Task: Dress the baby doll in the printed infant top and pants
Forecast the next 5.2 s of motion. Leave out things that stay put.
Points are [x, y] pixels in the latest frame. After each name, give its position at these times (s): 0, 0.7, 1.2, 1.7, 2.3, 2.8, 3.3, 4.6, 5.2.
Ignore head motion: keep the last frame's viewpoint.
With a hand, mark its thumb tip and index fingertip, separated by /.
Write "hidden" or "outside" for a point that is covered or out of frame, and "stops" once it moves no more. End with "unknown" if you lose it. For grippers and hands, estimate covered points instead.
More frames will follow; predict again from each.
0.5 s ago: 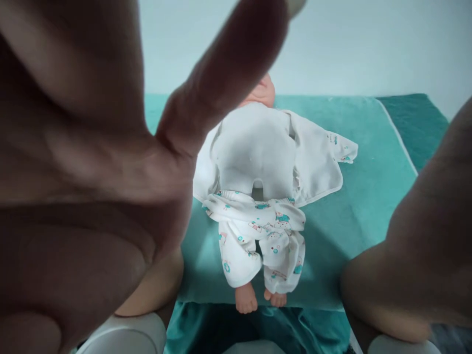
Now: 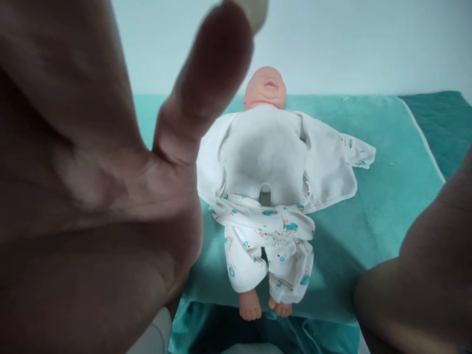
baby doll: [265, 169] [265, 169] [265, 169] [265, 169] [261, 153] [264, 155] [266, 156] [265, 152] [263, 153]
printed infant pants: [265, 243] [265, 243] [265, 248] [265, 229] [260, 212] [268, 210] [270, 212] [265, 207] [261, 208]

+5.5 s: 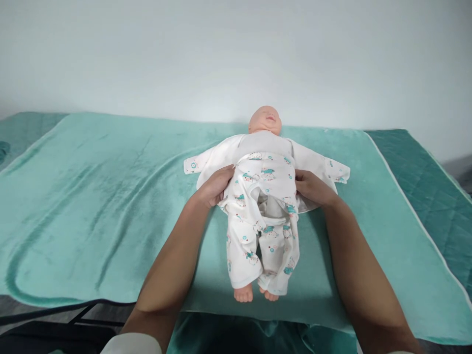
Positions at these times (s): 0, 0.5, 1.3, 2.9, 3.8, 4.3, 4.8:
left hand: [247, 170]/[249, 170] [244, 167]/[250, 167] [244, 166]/[252, 168] [240, 183]/[248, 171] [246, 179]/[250, 167] [247, 184]/[251, 169] unknown
right hand: [281, 186]/[285, 187] [281, 187]/[279, 182] [278, 203]/[276, 202] [294, 165]/[296, 173] [282, 178]/[287, 173] [282, 180]/[282, 176] [278, 175]/[276, 167]

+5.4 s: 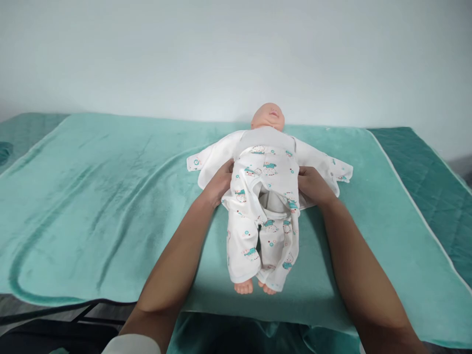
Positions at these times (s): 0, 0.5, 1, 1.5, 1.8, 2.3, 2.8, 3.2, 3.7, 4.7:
printed infant pants: [263, 210] [262, 211] [266, 212] [264, 214] [261, 215] [260, 220] [259, 213] [261, 211] [259, 209] [259, 201]
left hand: [248, 174]/[248, 163] [247, 167]/[246, 167] [247, 168]/[246, 166] [240, 166]/[236, 160] [236, 160]/[240, 154] [251, 160]/[246, 163] [255, 142]/[248, 147] [252, 141]/[246, 147] [249, 136]/[245, 138] [238, 157]/[244, 144]

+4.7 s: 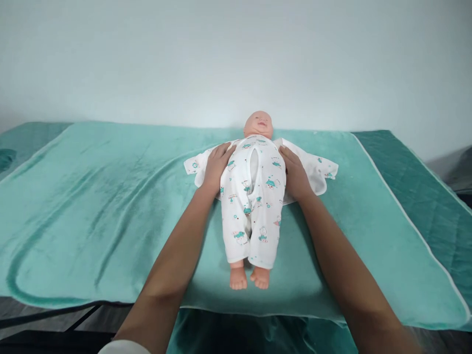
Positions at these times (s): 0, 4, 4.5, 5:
right hand: [277, 165]/[272, 153] [272, 167]/[269, 165] [274, 164]/[270, 158] [276, 164]/[274, 155]

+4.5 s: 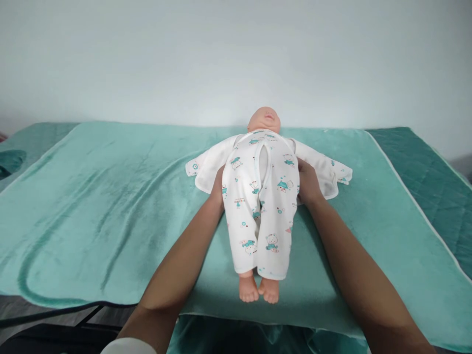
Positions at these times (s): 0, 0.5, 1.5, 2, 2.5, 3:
printed infant pants: [260, 202] [260, 199] [260, 201] [256, 213] [257, 210] [262, 208]
left hand: [237, 166]/[238, 170] [238, 172]/[241, 169] [232, 189]/[235, 182] [219, 186]/[221, 171] [228, 192]/[228, 179] [233, 279]/[233, 265]
right hand: [283, 166]/[278, 159] [285, 166]/[282, 156] [259, 255]/[251, 259] [235, 289]/[228, 290] [253, 281]/[248, 288] [260, 278]/[252, 273]

